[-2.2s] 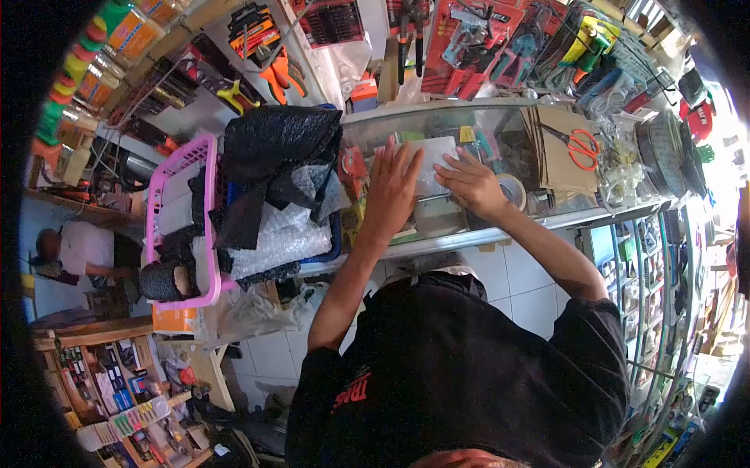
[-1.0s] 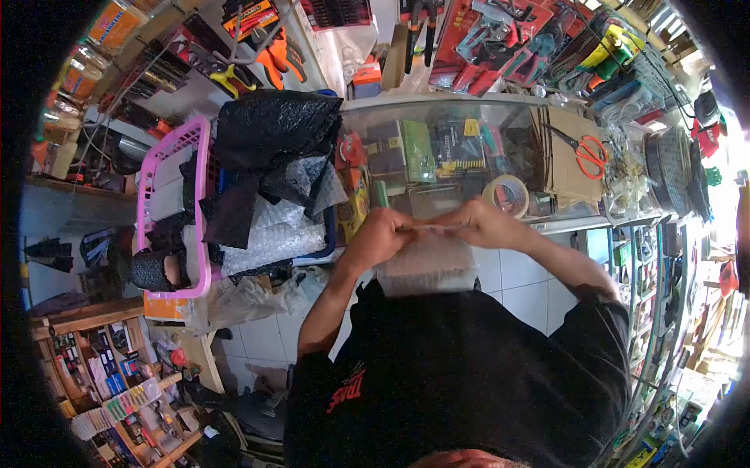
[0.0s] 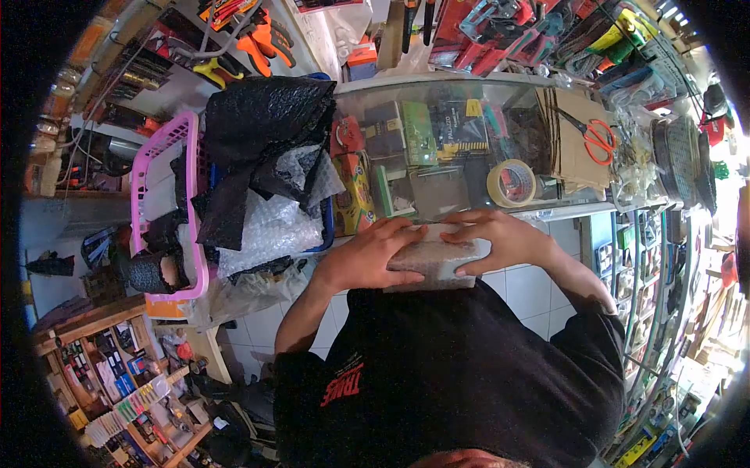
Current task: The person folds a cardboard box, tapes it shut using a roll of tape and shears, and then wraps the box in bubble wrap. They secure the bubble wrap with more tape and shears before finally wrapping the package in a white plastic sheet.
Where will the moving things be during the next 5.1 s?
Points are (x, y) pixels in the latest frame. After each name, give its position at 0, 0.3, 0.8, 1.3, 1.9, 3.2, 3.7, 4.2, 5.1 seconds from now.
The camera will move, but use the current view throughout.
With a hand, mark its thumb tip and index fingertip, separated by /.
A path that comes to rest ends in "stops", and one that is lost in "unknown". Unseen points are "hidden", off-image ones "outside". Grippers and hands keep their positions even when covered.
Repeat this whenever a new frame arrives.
bubble-wrapped white box: (434, 257) (434, 189) (420, 146) (425, 157) (425, 159) (451, 155) stops
roll of clear tape: (512, 184) (512, 184) (512, 184) (512, 184) (512, 184) (535, 188) (569, 265) (550, 270) (549, 196)
left hand: (418, 282)/(421, 228) (413, 217)/(419, 176) (413, 183)/(421, 160) (422, 197)/(425, 171) (424, 198)/(431, 167) (517, 226)/(507, 192) (558, 247)/(554, 233) (546, 246)/(536, 247) (554, 161)/(542, 155)
right hand: (463, 275)/(448, 238) (467, 209)/(459, 181) (443, 150)/(444, 124) (412, 147)/(414, 133) (416, 146)/(420, 125) (539, 219)/(544, 203) (576, 274)/(579, 273) (556, 298)/(551, 276) (534, 226)/(533, 209)

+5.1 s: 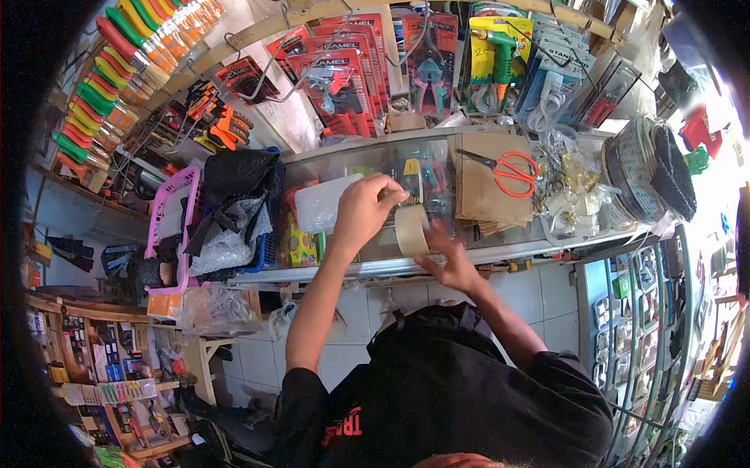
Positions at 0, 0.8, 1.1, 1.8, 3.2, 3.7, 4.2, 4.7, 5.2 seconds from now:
roll of clear tape: (412, 229) (415, 199) (421, 199) (422, 208) (426, 208) (433, 204) (447, 212) (428, 208) (422, 207)
orange-handled shears: (500, 167) (496, 168) (492, 173) (454, 197) (451, 191) (475, 182) (508, 179) (512, 170) (498, 160)
left hand: (405, 195)/(397, 192) (410, 179)/(407, 175) (413, 178)/(410, 175) (410, 193)/(409, 190) (388, 171)/(398, 159) (408, 218)/(425, 184) (456, 243)/(439, 191) (436, 228)/(410, 186) (424, 226)/(394, 189)
right hand: (416, 262)/(417, 246) (508, 173)/(509, 160) (500, 184)/(499, 163) (470, 211)/(462, 182) (469, 206)/(456, 180) (493, 191)/(481, 171) (522, 193)/(516, 169) (519, 181)/(521, 161) (492, 178)/(495, 159)

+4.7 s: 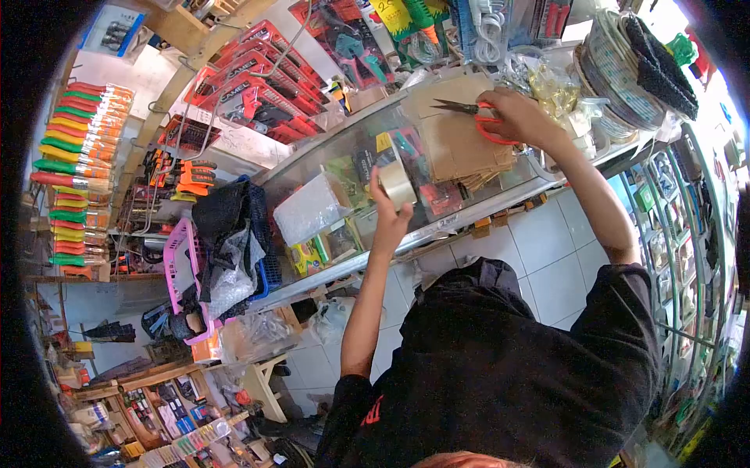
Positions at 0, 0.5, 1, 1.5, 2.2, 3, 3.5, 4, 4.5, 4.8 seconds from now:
roll of clear tape: (396, 185) (389, 186) (396, 198) (393, 203) (407, 208) stops
orange-handled shears: (480, 112) (457, 107) (466, 112) stops
left hand: (407, 204)/(374, 168) (393, 207)/(359, 176) (406, 264)/(366, 222) (395, 270)/(362, 231) (396, 291)/(307, 280) (384, 292)/(327, 282) (321, 232)/(297, 199) (317, 235)/(311, 214) (309, 226)/(310, 205) (299, 213)/(301, 195)
right hand: (488, 122)/(483, 100) (451, 131)/(447, 110) (426, 209)/(430, 189) (395, 222)/(402, 210) (383, 276)/(387, 286) (383, 294)/(386, 289) (377, 258)/(380, 253) (356, 254)/(359, 247) (352, 245)/(354, 237) (353, 235)/(359, 229)

